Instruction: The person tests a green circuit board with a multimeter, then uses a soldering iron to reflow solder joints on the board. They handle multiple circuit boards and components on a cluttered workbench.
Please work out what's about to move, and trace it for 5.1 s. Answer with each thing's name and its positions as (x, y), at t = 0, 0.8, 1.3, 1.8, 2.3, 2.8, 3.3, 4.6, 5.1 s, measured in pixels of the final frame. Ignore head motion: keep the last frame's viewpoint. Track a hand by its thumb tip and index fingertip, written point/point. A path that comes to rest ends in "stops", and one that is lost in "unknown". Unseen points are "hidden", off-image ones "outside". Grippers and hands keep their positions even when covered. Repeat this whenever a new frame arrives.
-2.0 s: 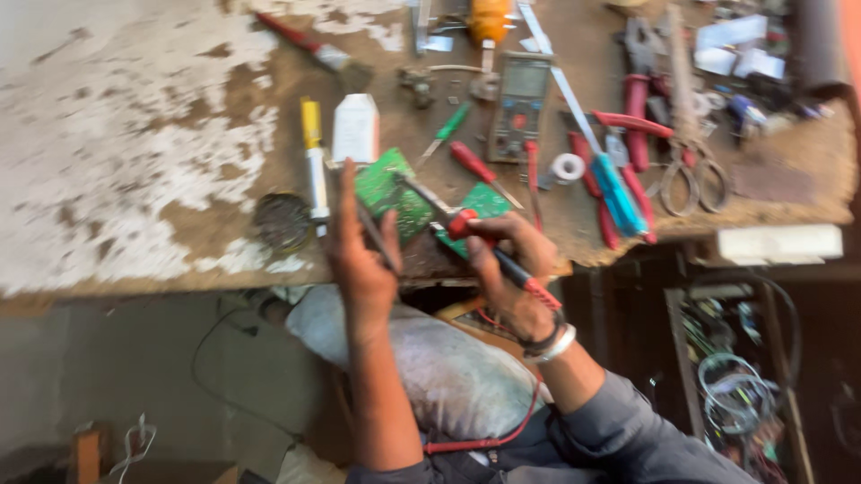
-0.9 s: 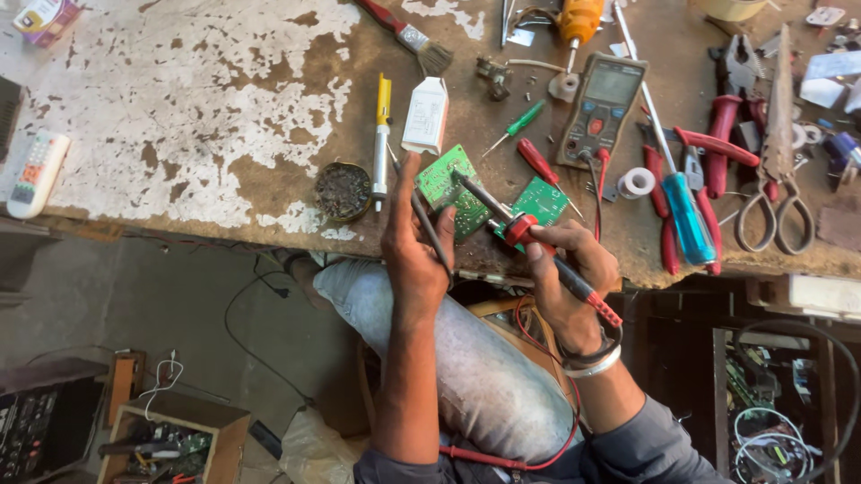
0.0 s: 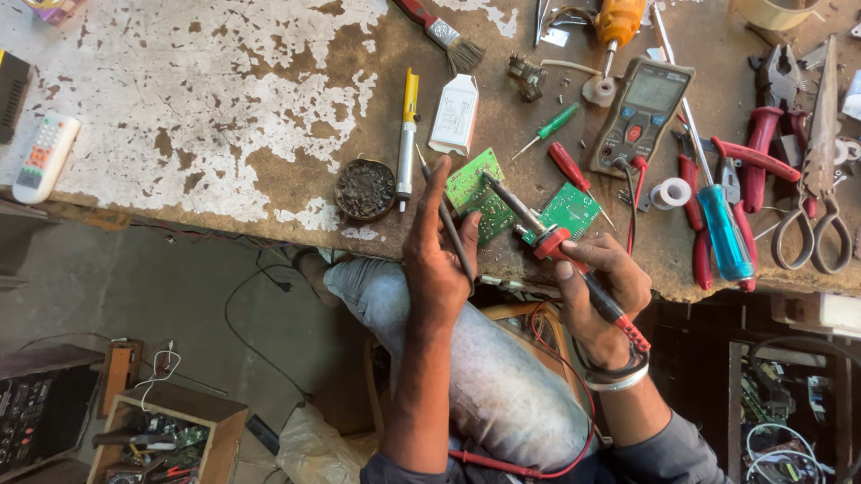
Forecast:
green and brown circuit board: (482, 196) (471, 196) (470, 195) (467, 191) (467, 188) (459, 174) (494, 187) (487, 192) (487, 192)
red and black soldering iron: (557, 249) (566, 232) (568, 231) (547, 240) (527, 243) (527, 255) (574, 172) (537, 110) (523, 115)
black multimeter probe: (452, 233) (446, 242) (450, 243) (448, 241) (448, 241) (455, 252) (482, 254) (422, 233) (418, 210)
left hand: (478, 212)/(440, 161) (466, 212)/(427, 171) (468, 214)/(433, 177) (469, 212)/(434, 175) (468, 212)/(429, 175) (463, 217)/(437, 186) (503, 226)/(491, 196) (449, 209)/(434, 190) (443, 187)/(437, 184)
right hand: (564, 259)/(572, 247) (587, 234)/(581, 228) (589, 232)/(580, 226) (558, 246)/(563, 238) (524, 263)/(529, 244) (526, 272)/(532, 254) (582, 170)/(590, 174) (537, 86)/(532, 92) (529, 85)/(515, 91)

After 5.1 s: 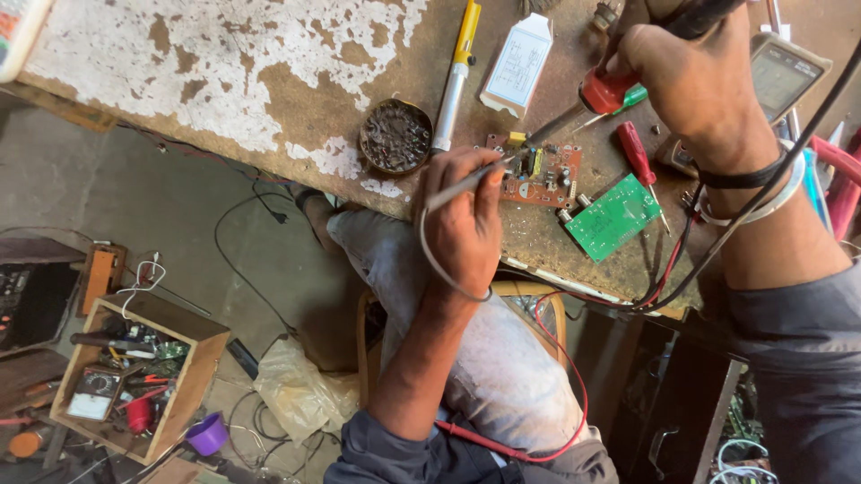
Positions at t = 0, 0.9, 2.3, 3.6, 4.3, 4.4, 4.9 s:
green and brown circuit board: (537, 172) (537, 172) (537, 172) (537, 172) (540, 181) (533, 165) (535, 133)
red and black soldering iron: (616, 86) (605, 91) (719, 114) hidden hidden hidden hidden
black multimeter probe: (463, 186) (468, 176) (461, 127) (487, 142) (471, 137) (458, 135) (466, 126)
left hand: (500, 164)/(491, 156) (501, 157)/(495, 153) (503, 138)/(500, 137) (530, 138)/(532, 122) (511, 122)/(506, 102) (506, 114)/(501, 96) (504, 99)/(498, 79)
right hand: (636, 47)/(616, 51) (631, 63)/(611, 74) (769, 92)/(764, 107) unknown

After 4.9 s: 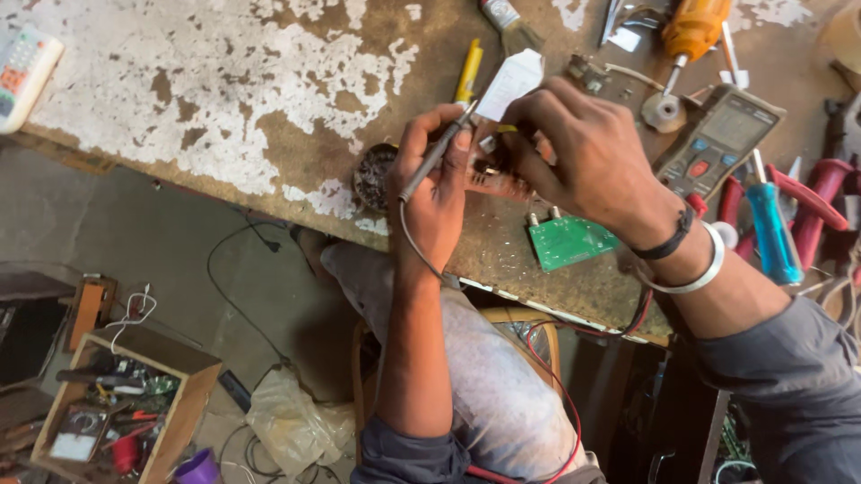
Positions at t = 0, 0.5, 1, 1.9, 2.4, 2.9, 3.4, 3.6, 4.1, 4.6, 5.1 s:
green and brown circuit board: (499, 164) (497, 148) (504, 147) (500, 145) (494, 142) (486, 117) stops
black multimeter probe: (432, 159) (469, 190) (480, 176) (467, 194) (454, 195) (443, 203) (438, 213) (432, 214) (436, 217) (450, 218) (443, 214)
small cylindrical capacitor: hidden hidden hidden hidden (511, 126) (499, 146) (503, 151) (497, 151) (498, 152) (501, 146) (502, 146)
left hand: (466, 134)/(461, 115) (491, 152)/(479, 110) (487, 158)/(489, 109) (498, 151)/(483, 111) (491, 148)/(470, 115) (499, 162)/(485, 119) (498, 165)/(496, 146) (493, 157)/(490, 145) (500, 162)/(491, 144) (504, 154)/(490, 139) (501, 152)/(489, 141)
right hand: (518, 142)/(521, 121) (502, 143)/(510, 123) (507, 153)/(518, 127) (508, 162)/(506, 124) (523, 143)/(518, 118) (501, 165)/(516, 129) (499, 167)/(524, 134) (502, 168)/(524, 136) (502, 162)/(519, 136) (511, 150)/(517, 134) (503, 163)/(511, 126)

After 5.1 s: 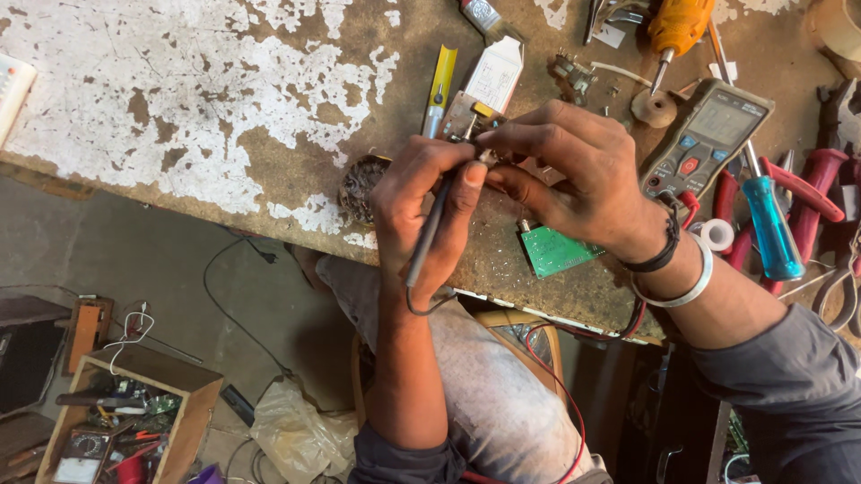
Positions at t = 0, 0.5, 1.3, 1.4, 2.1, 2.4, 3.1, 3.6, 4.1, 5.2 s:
black multimeter probe: (429, 230) (452, 216) (437, 225) (442, 221) (435, 222) (433, 220) (441, 214) (445, 197) (467, 251) (467, 251)
left hand: (484, 164)/(472, 152) (496, 161)/(487, 136) (490, 162)/(471, 146) (491, 165)/(471, 142) (482, 154)/(467, 136) (481, 156)/(470, 145) (484, 162)/(475, 146) (442, 187)/(431, 124) (447, 156)/(440, 143) (483, 171)/(464, 152)
right hand: (488, 173)/(494, 136) (502, 167)/(503, 143) (496, 153)/(498, 137) (498, 148)/(498, 138) (493, 158)/(497, 129) (487, 171)/(502, 139) (505, 160)/(503, 134) (515, 165)/(498, 134) (509, 169)/(495, 137) (499, 167)/(494, 141)

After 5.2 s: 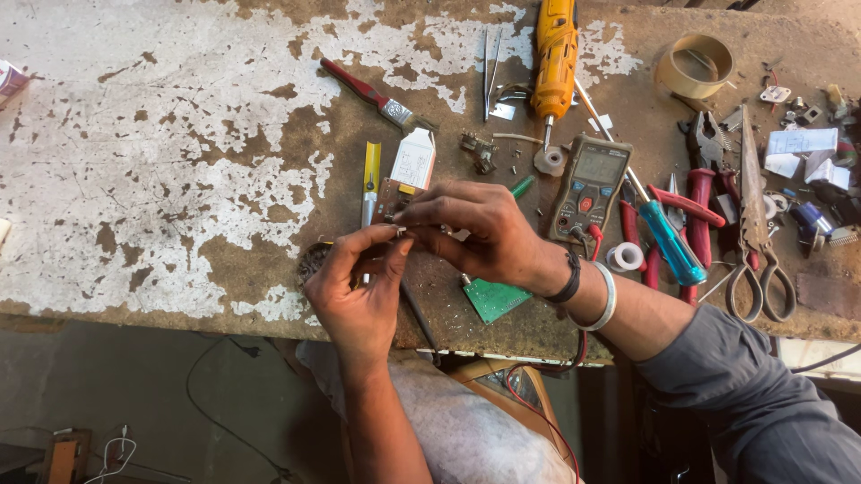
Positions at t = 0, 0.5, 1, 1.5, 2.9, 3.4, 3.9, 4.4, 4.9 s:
small cylindrical capacitor: (402, 231) (404, 230) (398, 232) (398, 230) (380, 226) (392, 232) stops
left hand: (407, 242)/(388, 230) (404, 241)/(388, 225) (395, 236)/(393, 226) (394, 237)/(392, 222) (378, 234)/(368, 220) (389, 239)/(377, 218) (399, 238)/(389, 230) (399, 238)/(389, 231) (409, 240)/(393, 232)
right hand: (417, 238)/(406, 218) (421, 243)/(412, 220) (415, 245)/(405, 223) (415, 246)/(408, 224) (426, 213)/(409, 185) (410, 247)/(393, 224) (412, 239)/(397, 222) (414, 247)/(405, 226) (416, 243)/(407, 224)

